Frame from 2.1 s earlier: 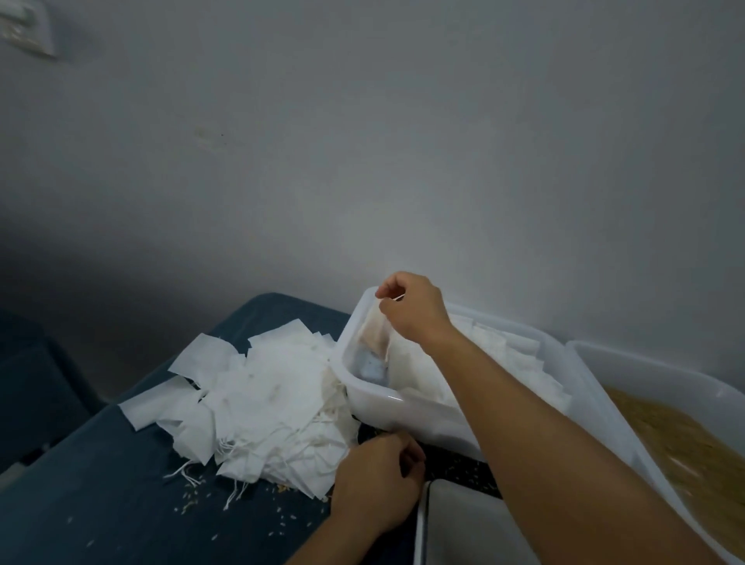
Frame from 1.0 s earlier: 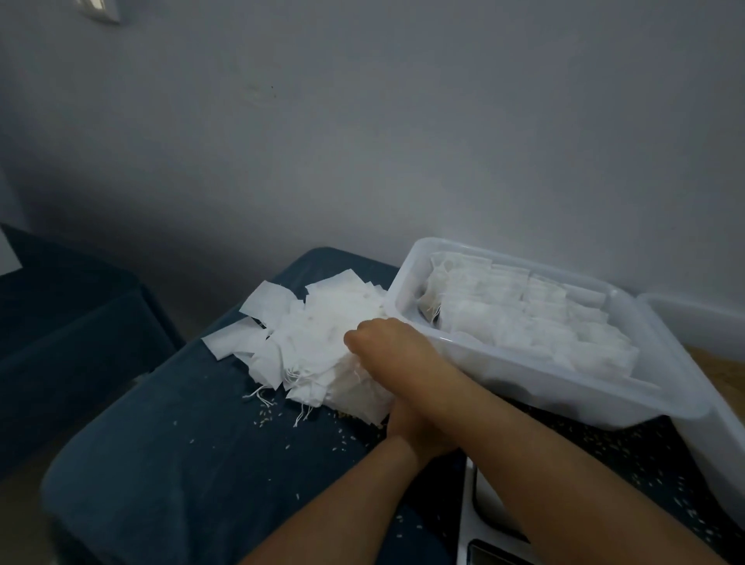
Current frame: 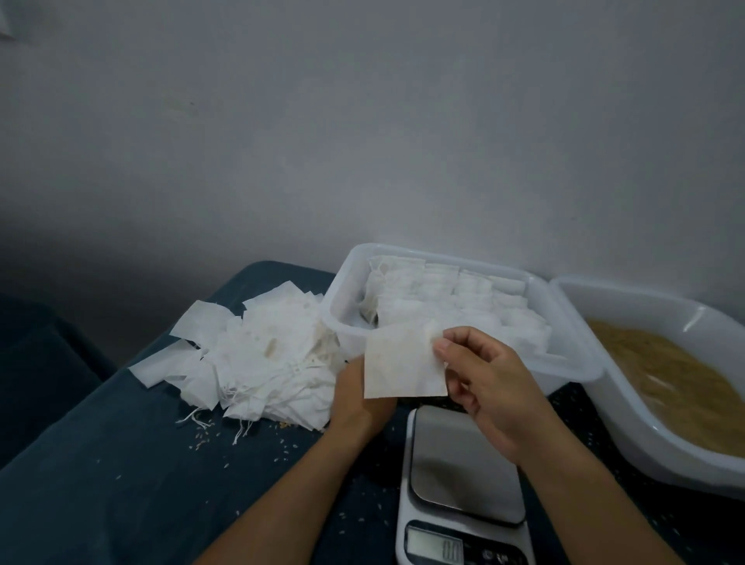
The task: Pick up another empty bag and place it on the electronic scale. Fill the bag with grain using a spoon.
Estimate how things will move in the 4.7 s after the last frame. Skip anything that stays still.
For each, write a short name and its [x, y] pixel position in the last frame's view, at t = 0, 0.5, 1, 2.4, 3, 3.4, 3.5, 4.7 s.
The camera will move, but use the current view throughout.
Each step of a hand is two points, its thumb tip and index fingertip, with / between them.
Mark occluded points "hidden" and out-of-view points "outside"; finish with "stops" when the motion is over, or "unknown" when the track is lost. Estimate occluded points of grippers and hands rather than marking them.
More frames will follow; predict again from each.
white drawstring bag: [404, 361] [475, 390] [465, 393] [459, 391] [489, 391] [501, 403] [498, 405] [466, 390]
clear plastic scoop: [656, 394] [656, 394] [656, 394] [656, 394] [635, 378] [623, 368] [621, 369] [613, 351]
left hand: [398, 361]/[401, 370] [471, 385]/[468, 384] [465, 388]/[469, 381] [476, 409]/[478, 379] [519, 416]/[520, 398] [537, 424]/[524, 398] [532, 433]/[519, 408] [495, 413]/[491, 385]
right hand: [434, 344]/[434, 352] [478, 377]/[470, 385] [465, 380]/[457, 389] [474, 403]/[473, 411] [590, 331]/[576, 316] [641, 395]/[644, 394] [638, 399]/[651, 397] [613, 349]/[621, 361]

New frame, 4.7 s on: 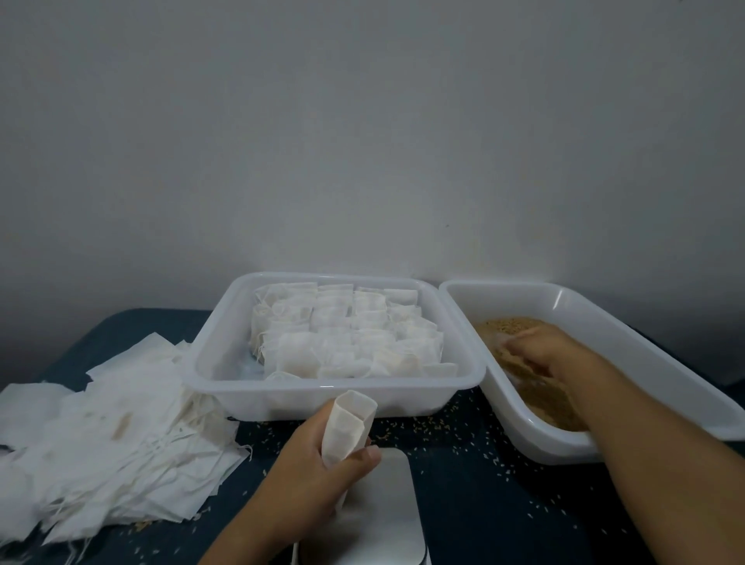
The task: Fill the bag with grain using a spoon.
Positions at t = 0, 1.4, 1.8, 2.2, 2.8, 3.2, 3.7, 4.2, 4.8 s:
white drawstring bag: [346, 433] [327, 421] [332, 432] [332, 434] [333, 433] [331, 431] [329, 429] [329, 429] [300, 412]
clear plastic scoop: [498, 345] [398, 399] [392, 405] [392, 406] [398, 403] [395, 404] [397, 404] [403, 404] [432, 328]
left hand: [376, 453]/[373, 419] [351, 433]/[339, 420] [358, 445]/[345, 429] [359, 446]/[346, 428] [361, 441]/[346, 429] [359, 439]/[344, 431] [358, 436]/[341, 430] [357, 436]/[342, 430] [333, 408]/[337, 394]
right hand: [498, 342]/[507, 351] [472, 404]/[457, 379] [455, 397]/[441, 375] [455, 394]/[441, 376] [458, 390]/[446, 371] [461, 390]/[446, 370] [470, 393]/[453, 371] [476, 396]/[462, 373] [494, 357]/[488, 338]

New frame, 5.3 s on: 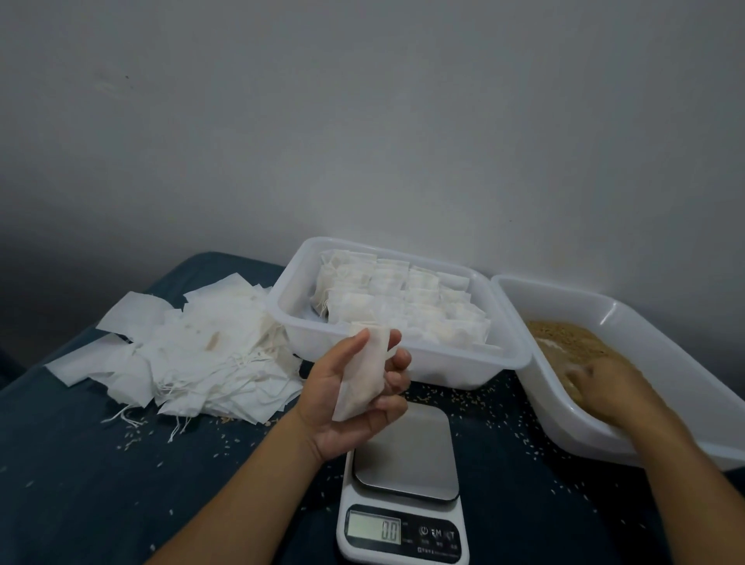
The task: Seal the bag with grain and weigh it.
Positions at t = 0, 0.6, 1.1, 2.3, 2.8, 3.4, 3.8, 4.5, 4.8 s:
white drawstring bag: [362, 373] [378, 361] [415, 375] [407, 424] [404, 421] [404, 421] [404, 421] [406, 425] [425, 357]
clear plastic scoop: [559, 360] [573, 378] stops
left hand: [382, 339]/[406, 341] [402, 367]/[381, 322] [436, 397]/[426, 352] [391, 412]/[399, 393] [344, 376]/[346, 370] [350, 383]/[355, 376] [350, 384]/[356, 377] [372, 360]/[374, 357] [407, 338]/[416, 344]
right hand: [570, 369]/[585, 401] [386, 370]/[393, 370] [426, 362]/[431, 360] [420, 416]/[418, 392] [450, 387]/[448, 388] [449, 388]/[445, 392] [451, 377]/[445, 389] [410, 390]/[418, 398] [446, 330]/[451, 337]

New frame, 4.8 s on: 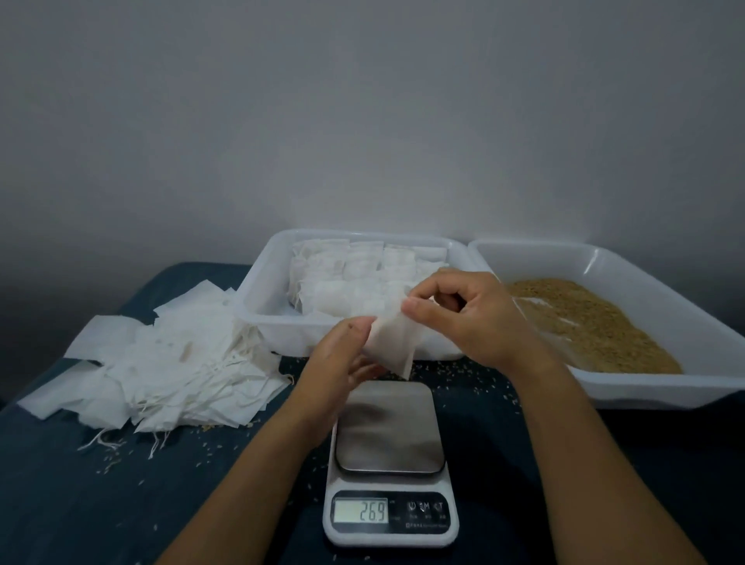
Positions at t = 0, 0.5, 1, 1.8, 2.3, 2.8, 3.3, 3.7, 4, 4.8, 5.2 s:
white drawstring bag: [395, 334] [454, 265] [519, 261] [536, 264] [525, 265] [532, 263] [535, 266] [534, 267] [521, 257] [402, 310] [385, 376]
left hand: [369, 319]/[384, 323] [458, 273]/[451, 264] [517, 268]/[509, 253] [526, 271]/[529, 250] [525, 283]/[521, 261] [535, 277]/[526, 254] [533, 279]/[528, 261] [532, 279]/[527, 260] [529, 282]/[521, 264] [420, 350]/[411, 322] [375, 373]/[368, 366]
right hand: [405, 304]/[409, 310] [483, 251]/[483, 236] [534, 267]/[533, 260] [546, 275]/[544, 265] [553, 265]/[548, 265] [545, 272]/[550, 255] [539, 282]/[554, 246] [538, 284]/[553, 246] [551, 249]/[554, 227] [421, 291]/[419, 300] [398, 354]/[396, 362]

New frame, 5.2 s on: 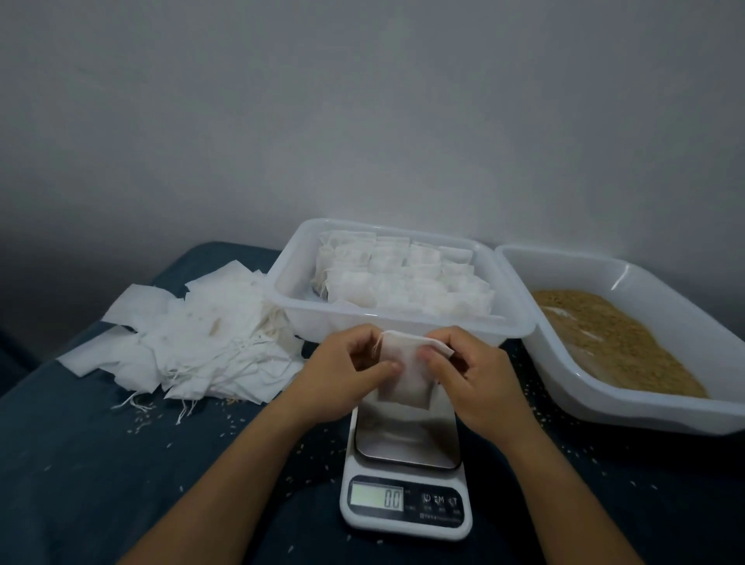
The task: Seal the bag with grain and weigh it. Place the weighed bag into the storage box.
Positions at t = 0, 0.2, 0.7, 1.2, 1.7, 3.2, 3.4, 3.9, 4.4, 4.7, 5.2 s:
white drawstring bag: [407, 369] [408, 389] [405, 405] [405, 405] [405, 405] [394, 349] [393, 348] [378, 338] [369, 334] stops
clear plastic scoop: [579, 344] [579, 344] [579, 344] [579, 344] [579, 344] [567, 332] [567, 330] [525, 259] [435, 314] [428, 310] [434, 306]
left hand: [401, 365]/[394, 357] [398, 385]/[396, 366] [371, 361]/[368, 343] [353, 365]/[355, 362] [355, 364]/[357, 362] [401, 370]/[397, 368] [400, 369]/[396, 362] [388, 357]/[378, 353] [374, 352]/[367, 353] stops
right hand: [425, 349]/[423, 356] [417, 366]/[415, 361] [439, 360]/[435, 347] [444, 359]/[440, 365] [442, 349]/[428, 357] [577, 362]/[592, 374] [584, 349]/[607, 373] [566, 287]/[574, 295] [493, 335]/[513, 317] [489, 324]/[506, 297] [493, 321]/[514, 290]

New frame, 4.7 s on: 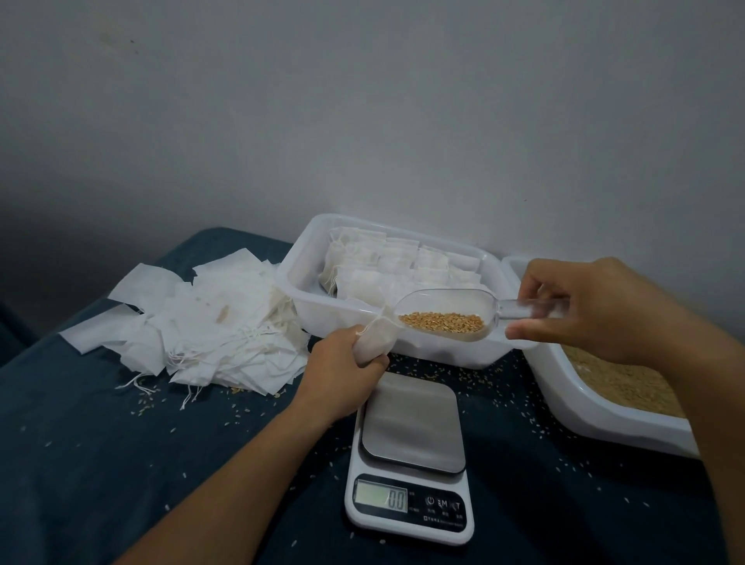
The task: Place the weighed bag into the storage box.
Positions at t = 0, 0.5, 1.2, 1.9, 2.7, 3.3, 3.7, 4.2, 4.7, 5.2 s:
white drawstring bag: [376, 338] [379, 338] [382, 339] [384, 339] [396, 343] [417, 376] [412, 407] stops
clear plastic scoop: [448, 315] [455, 311] [454, 312] [458, 314] [449, 280] [456, 289] [422, 320] [460, 302] [464, 299] [469, 292]
left hand: [383, 355]/[380, 354] [385, 354]/[381, 353] [386, 355]/[380, 355] [387, 356]/[379, 356] [415, 365]/[400, 361] [420, 359]/[429, 355] [405, 382]/[413, 374] [375, 341]/[376, 342] [374, 339]/[372, 341] [408, 367]/[406, 351]
right hand: [512, 334]/[526, 309] [514, 332]/[535, 303] [515, 330]/[526, 292] [525, 334]/[526, 298] [456, 344]/[462, 341] [435, 364]/[453, 366] [427, 397]/[443, 384] [453, 359]/[464, 360] [459, 355]/[465, 355] [462, 353]/[470, 349]

